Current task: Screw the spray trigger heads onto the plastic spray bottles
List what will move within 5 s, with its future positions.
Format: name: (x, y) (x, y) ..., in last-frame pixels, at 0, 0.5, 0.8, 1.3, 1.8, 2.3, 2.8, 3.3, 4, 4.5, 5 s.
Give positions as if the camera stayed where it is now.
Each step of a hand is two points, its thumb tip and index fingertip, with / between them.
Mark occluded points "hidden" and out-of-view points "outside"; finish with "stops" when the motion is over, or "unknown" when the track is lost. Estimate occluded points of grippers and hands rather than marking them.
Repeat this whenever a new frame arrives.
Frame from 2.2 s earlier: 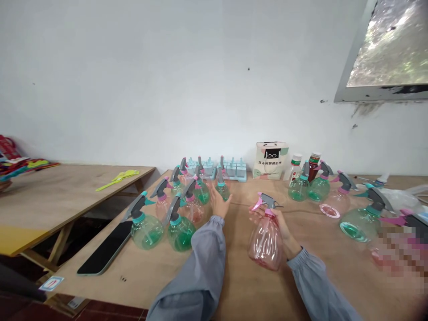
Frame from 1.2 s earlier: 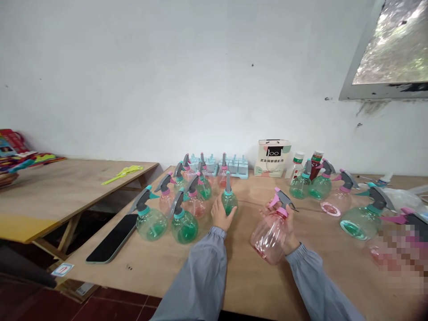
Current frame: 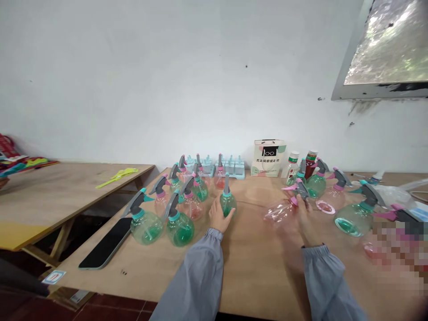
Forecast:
pink spray bottle: (284, 210) (303, 200) (313, 195) stops
green spray bottle: (227, 201) (229, 202) (229, 202) (252, 217) (255, 216) (253, 209) (252, 214) (250, 214) (291, 215) (332, 217) (332, 215)
pink spray bottle: (220, 177) (220, 177) (220, 177) (220, 177) (221, 172) (225, 190) (224, 194) (223, 194) (224, 195) (225, 196) (234, 200)
left hand: (232, 209)/(220, 194) (234, 209)/(222, 194) (234, 209)/(223, 195) (255, 226)/(244, 208) (230, 177)/(226, 169) (232, 197)/(231, 190) (234, 207)/(232, 195) (234, 207)/(232, 196) (234, 207)/(232, 196) (234, 207)/(232, 196) (239, 216)/(242, 199)

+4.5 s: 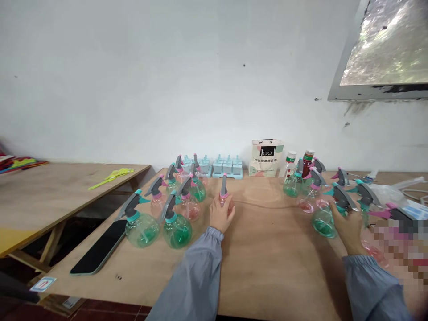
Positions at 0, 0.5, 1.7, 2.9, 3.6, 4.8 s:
pink spray bottle: (223, 197) (234, 202) (254, 221) (249, 218) (249, 219) (358, 245)
green spray bottle: (177, 227) (177, 227) hidden (223, 199) stops
left hand: (232, 207)/(230, 196) (237, 216)/(240, 199) unknown

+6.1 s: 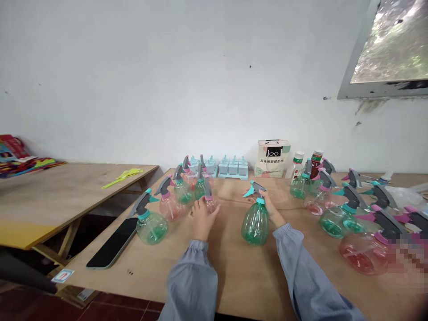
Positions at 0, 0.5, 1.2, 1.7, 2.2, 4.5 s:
green spray bottle: (255, 219) (261, 219) (259, 216) (259, 216) (271, 199) (281, 181)
pink spray bottle: (209, 201) (225, 203) (225, 202) (225, 202) (226, 202) hidden
green spray bottle: (201, 185) (201, 185) (201, 185) (201, 185) (201, 185) (223, 198)
left hand: (217, 205)/(205, 197) (231, 209)/(221, 199) (232, 209)/(221, 199) (232, 209)/(221, 199) (232, 210)/(222, 199) (227, 209)/(228, 196)
right hand: (258, 189)/(249, 191) (265, 186)/(255, 191) (267, 183)/(257, 187) (264, 184)/(256, 187) (266, 183)/(268, 181) unknown

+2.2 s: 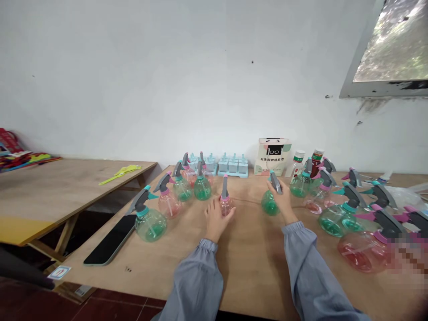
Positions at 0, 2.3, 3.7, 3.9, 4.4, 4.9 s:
green spray bottle: (272, 198) (282, 179) stops
pink spray bottle: (225, 201) hidden (259, 213) (267, 207) (296, 194) (297, 195)
green spray bottle: (203, 185) (222, 196) (226, 198) stops
left hand: (231, 208)/(221, 197) (226, 207)/(227, 195) (230, 211)/(233, 198) stops

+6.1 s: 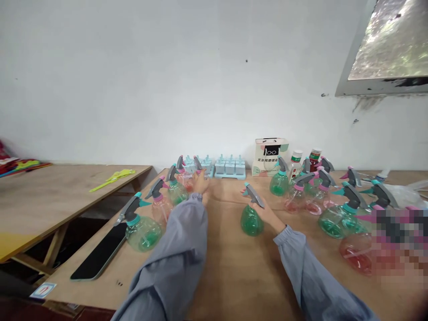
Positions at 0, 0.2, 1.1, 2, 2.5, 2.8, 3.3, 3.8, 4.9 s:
green spray bottle: (252, 216) (253, 221) (253, 225) (255, 230) (311, 225) (310, 218) stops
pink spray bottle: (207, 190) (210, 195) (220, 204) (220, 203) (220, 204) (222, 205) (247, 211) (249, 221) (253, 243)
green spray bottle: (142, 230) (142, 230) (142, 230) (142, 230) (142, 230) (142, 230) (142, 230) (142, 230) (219, 205)
right hand: (246, 201)/(241, 189) (254, 191)/(241, 192) (256, 189)/(245, 194) (254, 199)/(249, 201) (308, 202)/(309, 199) unknown

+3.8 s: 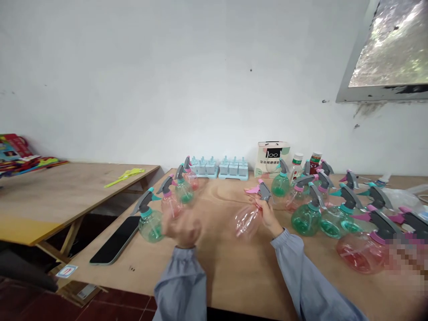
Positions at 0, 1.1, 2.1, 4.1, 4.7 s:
pink spray bottle: (249, 216) (253, 236) (257, 235) (319, 241) (319, 241)
green spray bottle: (152, 222) (223, 203) (224, 202) (247, 225) (246, 229)
pink spray bottle: (171, 202) (171, 202) (171, 202) (173, 199) (213, 202)
left hand: (199, 218)/(190, 206) (229, 211)/(214, 195) (230, 212)/(216, 196) (185, 202)/(167, 198) (221, 210)/(207, 200)
right hand: (253, 197)/(248, 195) (253, 206)/(250, 207) (258, 209)/(257, 210) (250, 196)/(249, 193) (255, 197)/(250, 200)

